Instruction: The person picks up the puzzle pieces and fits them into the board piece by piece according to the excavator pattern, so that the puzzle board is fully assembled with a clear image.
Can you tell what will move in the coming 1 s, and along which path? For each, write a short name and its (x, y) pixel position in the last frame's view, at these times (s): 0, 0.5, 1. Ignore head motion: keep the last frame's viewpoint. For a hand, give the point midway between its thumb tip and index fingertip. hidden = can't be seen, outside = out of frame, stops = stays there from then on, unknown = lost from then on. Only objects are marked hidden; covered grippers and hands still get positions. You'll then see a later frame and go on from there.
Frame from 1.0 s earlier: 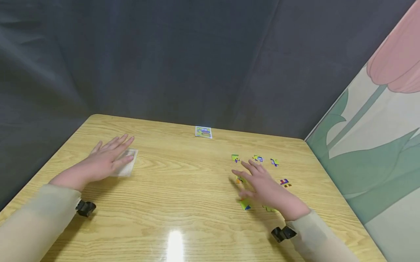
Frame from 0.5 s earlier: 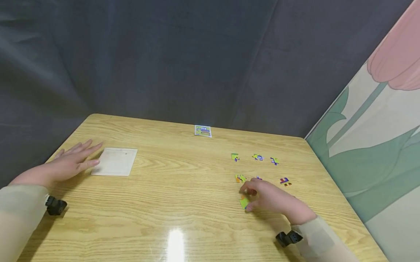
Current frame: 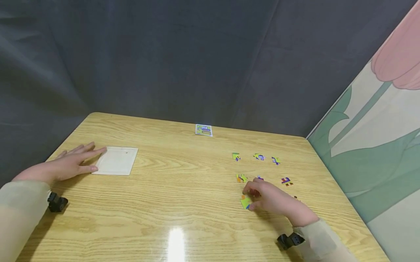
white square puzzle board: (115, 161) (125, 161) (149, 162)
left hand: (108, 158) (118, 161) (142, 162)

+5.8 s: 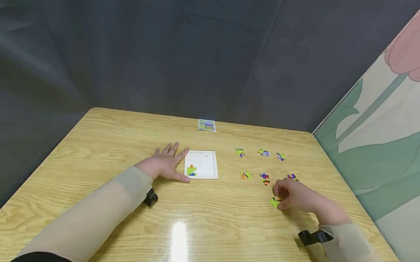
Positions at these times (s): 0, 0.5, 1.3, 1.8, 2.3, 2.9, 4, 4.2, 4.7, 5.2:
green edge puzzle piece with dark track tip: (276, 202) (274, 205) (230, 174) (208, 169) (202, 172) stops
right hand: (281, 203) (281, 204) (236, 172) (215, 165) (208, 168) (207, 169) (210, 166) (224, 163) (284, 175) (310, 197)

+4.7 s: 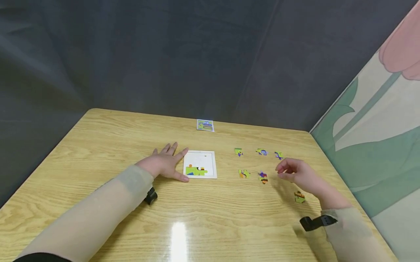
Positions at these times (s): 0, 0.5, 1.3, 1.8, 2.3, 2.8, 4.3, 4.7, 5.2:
green corner puzzle piece with red-orange track: (299, 197) (299, 197) (301, 197) (300, 197) (293, 191) (269, 175) (208, 170) stops
right hand: (282, 173) (307, 195) (305, 198) (306, 195) (299, 185) (276, 169) (213, 164) (213, 168) (213, 169)

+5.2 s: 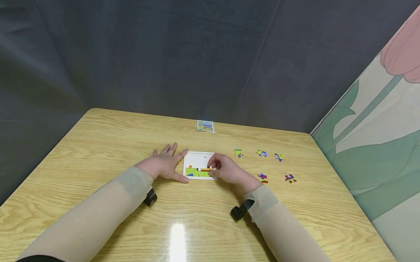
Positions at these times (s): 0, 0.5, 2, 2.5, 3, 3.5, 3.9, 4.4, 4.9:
green puzzle piece with orange patch: hidden hidden (244, 174) (244, 173) (236, 167) (219, 163) (199, 162) (193, 162) (192, 164)
right hand: (213, 170) (214, 172) (251, 175) (252, 174) (244, 164) (227, 160) (208, 158) (200, 158) (198, 159)

